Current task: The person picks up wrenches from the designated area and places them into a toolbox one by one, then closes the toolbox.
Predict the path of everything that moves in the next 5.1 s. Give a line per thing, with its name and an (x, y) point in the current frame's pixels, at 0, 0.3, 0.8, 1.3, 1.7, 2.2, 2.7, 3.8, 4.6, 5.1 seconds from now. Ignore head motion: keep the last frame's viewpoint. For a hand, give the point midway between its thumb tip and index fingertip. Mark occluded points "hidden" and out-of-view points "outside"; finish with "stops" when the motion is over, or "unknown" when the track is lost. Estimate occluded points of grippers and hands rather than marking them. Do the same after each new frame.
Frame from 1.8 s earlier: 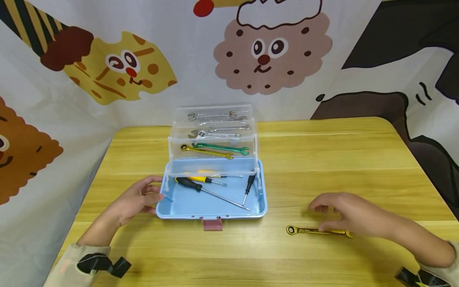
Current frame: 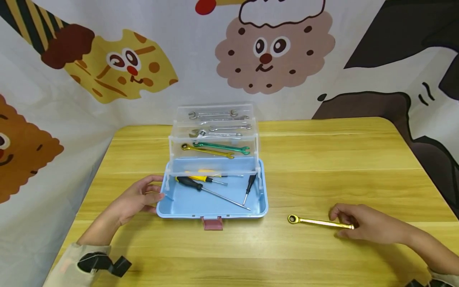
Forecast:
gold ratchet wrench: (321, 222) (324, 217) (324, 215) (321, 213) (324, 206) (322, 189) (311, 173) (265, 157) (233, 158) (227, 158)
right hand: (337, 228) (332, 217) (331, 217) (330, 214) (333, 207) (330, 191) (319, 175) (273, 158) (239, 158) (236, 160)

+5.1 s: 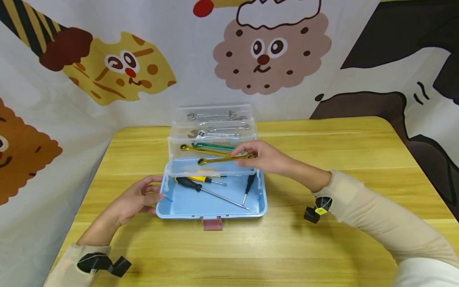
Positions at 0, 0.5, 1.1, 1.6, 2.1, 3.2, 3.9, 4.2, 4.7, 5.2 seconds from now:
left hand: (166, 188) (166, 188) (166, 189) (165, 188) (153, 153) (178, 144) (177, 139) (173, 133) (159, 117) (159, 134)
right hand: (235, 160) (243, 162) (243, 165) (245, 163) (266, 124) (254, 139) (255, 136) (258, 131) (264, 112) (258, 128)

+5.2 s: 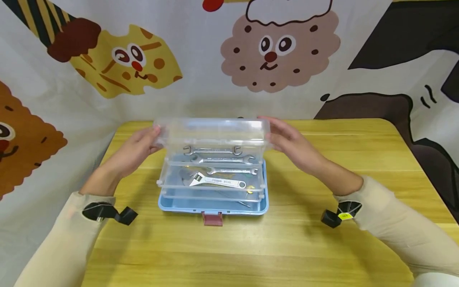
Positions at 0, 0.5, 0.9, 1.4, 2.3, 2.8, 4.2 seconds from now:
blue toolbox with clear lid: (213, 171) (212, 177) (212, 180) stops
left hand: (165, 129) (165, 169) (167, 183) (170, 183) (177, 181) (178, 181) (183, 191)
right hand: (264, 126) (257, 178) (254, 198) (254, 200) (227, 234) (213, 235) (212, 226)

